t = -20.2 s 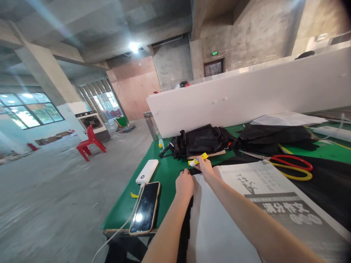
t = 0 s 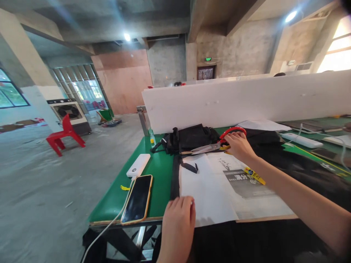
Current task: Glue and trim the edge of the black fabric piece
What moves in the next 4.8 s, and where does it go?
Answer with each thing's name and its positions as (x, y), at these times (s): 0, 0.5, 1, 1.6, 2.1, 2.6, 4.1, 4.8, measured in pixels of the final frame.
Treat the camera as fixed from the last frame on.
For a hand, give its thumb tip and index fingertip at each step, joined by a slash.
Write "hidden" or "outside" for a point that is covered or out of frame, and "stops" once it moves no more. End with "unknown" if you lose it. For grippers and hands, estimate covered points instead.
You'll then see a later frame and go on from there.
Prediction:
scissors with red and yellow handles: (218, 145) (203, 147) (200, 146) (193, 143) (194, 144) (191, 143) stops
left hand: (191, 206)/(194, 205) (184, 167)/(188, 161) (185, 165)/(187, 166) (183, 165)/(185, 166) stops
right hand: (227, 145)/(224, 141) (208, 144)/(206, 143) (204, 140)/(203, 140) (197, 138)/(194, 138) (200, 139)/(196, 139) (195, 139)/(191, 139) (193, 140)/(190, 141) (191, 140)/(189, 141)

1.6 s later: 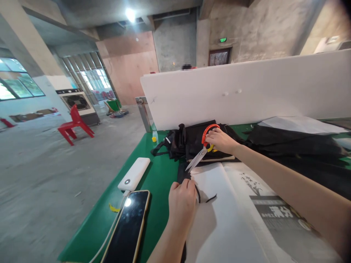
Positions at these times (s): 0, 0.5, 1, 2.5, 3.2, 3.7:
scissors with red and yellow handles: (205, 150) (207, 151) (202, 149) (200, 150) (199, 150) (197, 149)
black fabric edge strip: (198, 194) (205, 195) (205, 188) (204, 188) (202, 189) (201, 188)
right hand: (212, 143)/(207, 143) (215, 144)/(209, 144) (208, 144)/(202, 143) (205, 144)/(201, 145) (203, 145)/(200, 145) (201, 144)/(198, 145)

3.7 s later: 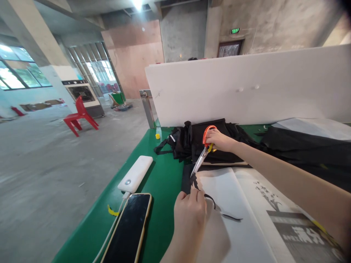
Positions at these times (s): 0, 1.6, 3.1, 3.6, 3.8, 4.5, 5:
scissors with red and yellow handles: (206, 151) (231, 135) (198, 155) (197, 155) stops
right hand: (210, 145)/(206, 146) (225, 142)/(230, 133) (207, 148)/(197, 148) (204, 149)/(195, 150) (204, 149)/(194, 150) (202, 149)/(195, 152) (199, 150)/(196, 152)

